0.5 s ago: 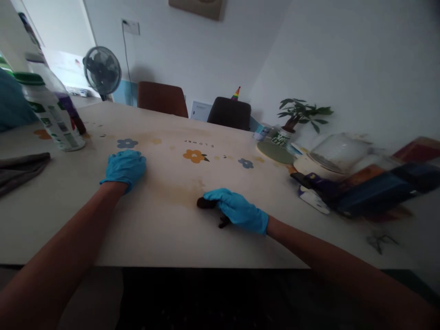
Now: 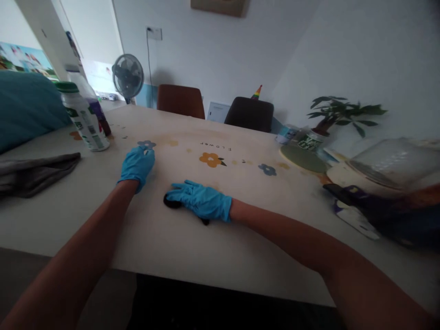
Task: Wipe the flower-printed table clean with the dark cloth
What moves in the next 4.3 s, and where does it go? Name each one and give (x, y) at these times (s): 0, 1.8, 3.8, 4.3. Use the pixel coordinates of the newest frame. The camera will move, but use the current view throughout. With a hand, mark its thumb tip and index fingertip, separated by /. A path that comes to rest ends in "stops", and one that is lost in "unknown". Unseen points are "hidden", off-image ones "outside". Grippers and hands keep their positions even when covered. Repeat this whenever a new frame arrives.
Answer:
small black cloth: (181, 203) (157, 185) (230, 140) (209, 145)
left hand: (149, 151)/(150, 149) (133, 140)/(140, 140) (149, 145)/(155, 141) (151, 145)/(156, 143)
right hand: (184, 204)/(164, 201) (153, 184)/(140, 179) (224, 135)/(224, 137) (208, 143)/(202, 139)

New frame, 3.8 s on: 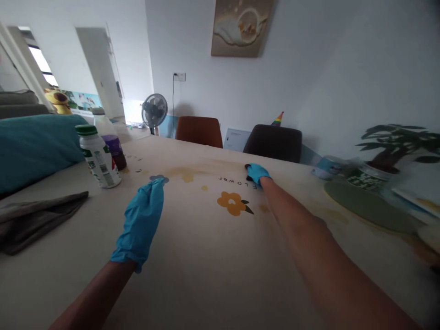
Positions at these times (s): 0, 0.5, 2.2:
small black cloth: (251, 173) (226, 179) (200, 178)
left hand: (155, 189)/(164, 183) (158, 188)/(165, 184) (185, 209)/(182, 217)
right hand: (243, 167)/(243, 169) (225, 178)/(218, 173) (197, 179)/(191, 173)

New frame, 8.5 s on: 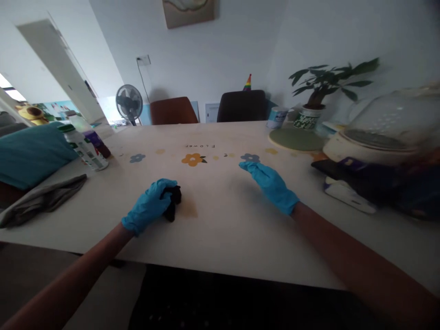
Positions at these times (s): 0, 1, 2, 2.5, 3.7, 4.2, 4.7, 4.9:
small black cloth: (172, 201) hidden (193, 201) (157, 168) (199, 150) (155, 155) (188, 148) (215, 147)
right hand: (248, 168)/(238, 165) (277, 148)/(263, 146) unknown

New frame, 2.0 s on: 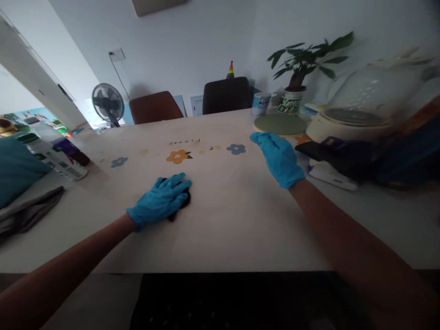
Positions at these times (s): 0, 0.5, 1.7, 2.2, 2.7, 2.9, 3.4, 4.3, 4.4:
small black cloth: (180, 201) (142, 171) (184, 146) (139, 157) (173, 146) (200, 141) (239, 154) (183, 163) (174, 161)
left hand: (183, 195)/(188, 184) (143, 165)/(142, 160) (185, 140)/(183, 142) (139, 152)/(134, 154) (176, 141)/(170, 143) (202, 135)/(198, 138) (250, 158)/(243, 150) (190, 160)/(191, 151) (178, 149)/(180, 150)

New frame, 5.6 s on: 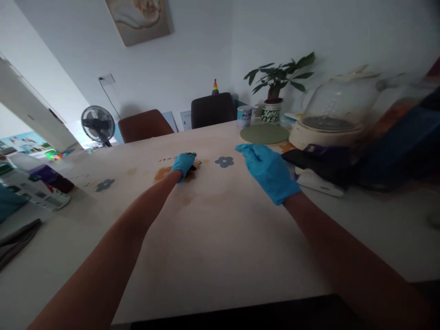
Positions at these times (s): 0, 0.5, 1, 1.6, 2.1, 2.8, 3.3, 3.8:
small black cloth: (192, 166) (160, 170) (147, 185) (160, 198) (147, 193) (119, 181) (111, 173) (103, 225)
left hand: (196, 154)/(196, 159) (165, 156)/(165, 158) (156, 191)/(158, 187) (165, 196)/(159, 204) (165, 189)/(163, 195) (131, 180)/(125, 170) (111, 151)/(118, 156) (86, 205)/(108, 193)
right hand: (245, 150)/(235, 148) (243, 151)/(234, 148) (242, 155)/(232, 153) (240, 157)/(232, 154) (238, 157)/(230, 155) (239, 156)/(231, 155) (240, 158)/(232, 156) (241, 161)/(232, 157)

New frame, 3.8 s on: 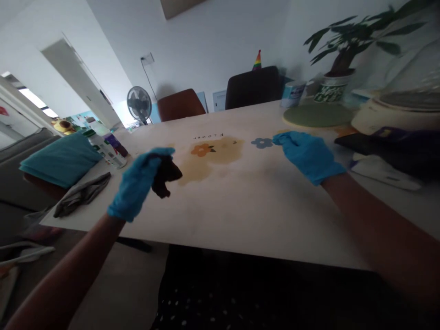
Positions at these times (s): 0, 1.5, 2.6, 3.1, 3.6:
small black cloth: (165, 175) (290, 198) (136, 189) (173, 201) (157, 206)
left hand: (158, 157)/(166, 154) (331, 232)/(329, 203) (148, 196)/(151, 185) (174, 203)/(182, 189) (114, 186)/(122, 182)
right hand: (285, 141)/(274, 137) (318, 112)/(297, 112) (304, 118)/(290, 124) (262, 146)/(250, 150) (144, 224)/(142, 208)

